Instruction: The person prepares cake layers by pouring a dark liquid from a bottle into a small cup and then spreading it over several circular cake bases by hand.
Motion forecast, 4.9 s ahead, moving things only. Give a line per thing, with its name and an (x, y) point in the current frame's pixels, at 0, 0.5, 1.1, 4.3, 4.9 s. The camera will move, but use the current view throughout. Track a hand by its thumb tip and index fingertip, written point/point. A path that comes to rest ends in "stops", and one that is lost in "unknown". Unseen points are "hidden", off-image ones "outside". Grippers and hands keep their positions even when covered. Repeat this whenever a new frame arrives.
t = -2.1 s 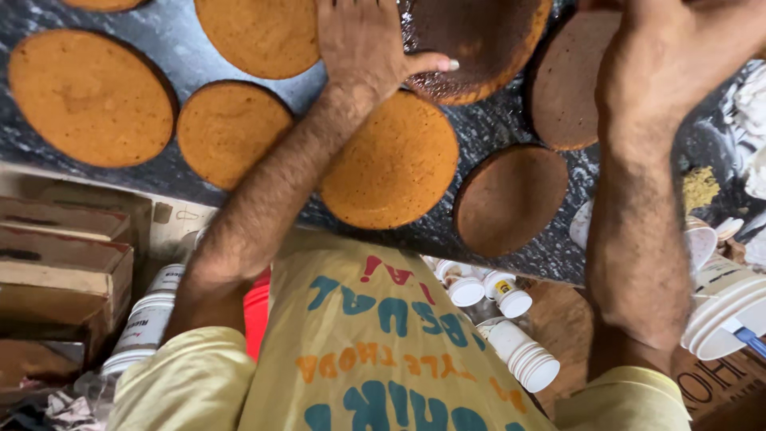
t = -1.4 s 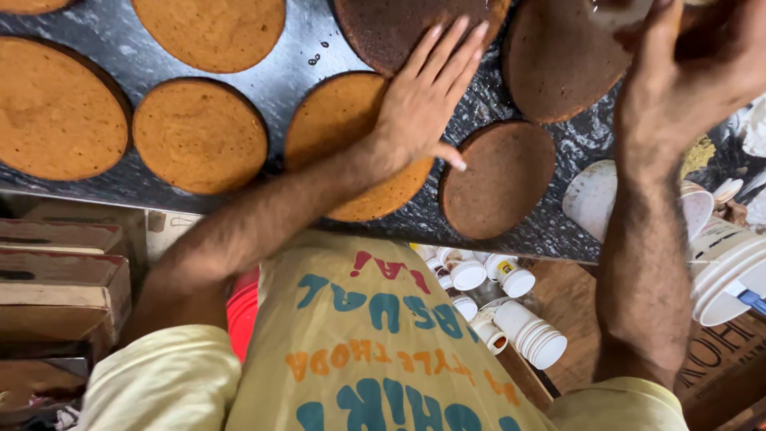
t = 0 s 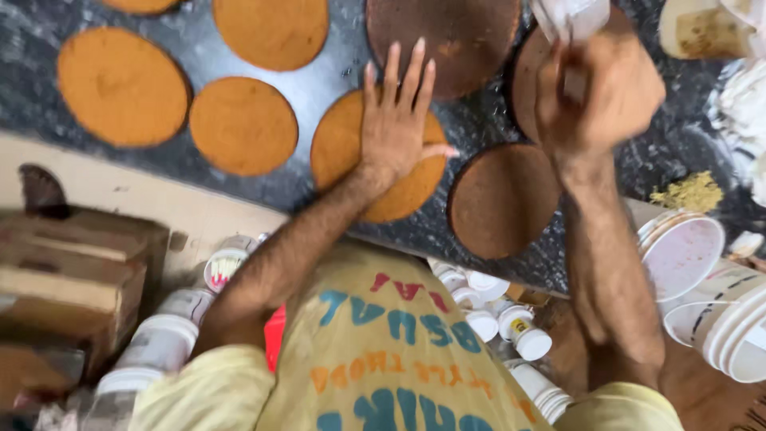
small clear plastic cup: (572, 14) (760, 220) hidden (534, 123) (477, 144)
left hand: (458, 154)/(431, 50) (430, 149)/(365, 83) (410, 142)/(347, 99) (466, 194)/(411, 110) (435, 180)/(352, 137)
right hand: (573, 35)/(575, 39) outside (640, 202)/(626, 183) (586, 116)/(569, 110) (515, 121)/(521, 130)

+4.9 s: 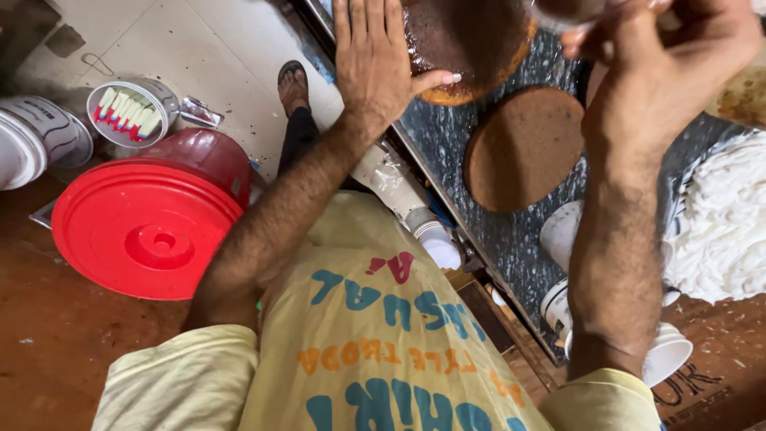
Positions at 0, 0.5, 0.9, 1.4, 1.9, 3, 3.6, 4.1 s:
small clear plastic cup: (571, 7) outside (576, 35) outside hidden (614, 170) (591, 258) hidden
small white syrup bucket: (567, 237) (567, 237) (567, 237) (567, 237) (567, 237) (567, 237) (567, 237) (708, 322)
left hand: (453, 81)/outside (482, 103)/outside (449, 116)/(377, 31) (444, 83)/outside unknown
right hand: outside/(630, 3) outside (613, 57)/(628, 28) outside outside (606, 192)/(620, 201) (588, 265)/(608, 271) (558, 232)/(576, 220)

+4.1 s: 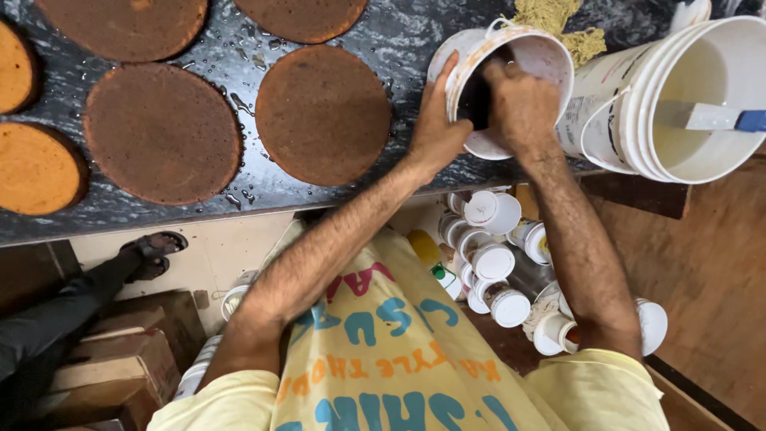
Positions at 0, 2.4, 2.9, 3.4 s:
small white syrup bucket: (498, 90) (528, 107) stops
right hand: (496, 98)/(493, 72) outside outside outside

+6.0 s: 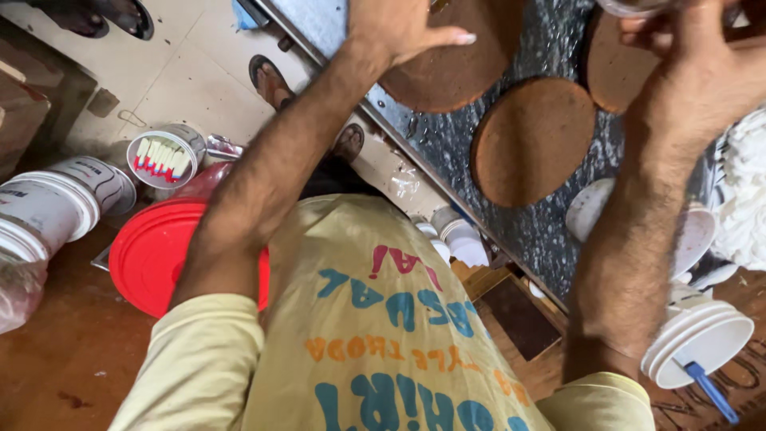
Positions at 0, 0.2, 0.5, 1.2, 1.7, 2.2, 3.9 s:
small clear plastic cup: (637, 4) (651, 7) (581, 27) (618, 4) (600, 52) (602, 101) hidden
right hand: outside (692, 25)/(704, 4) (621, 39)/(638, 13) (664, 15)/outside (617, 74)/(641, 57) (599, 121)/(631, 112) outside

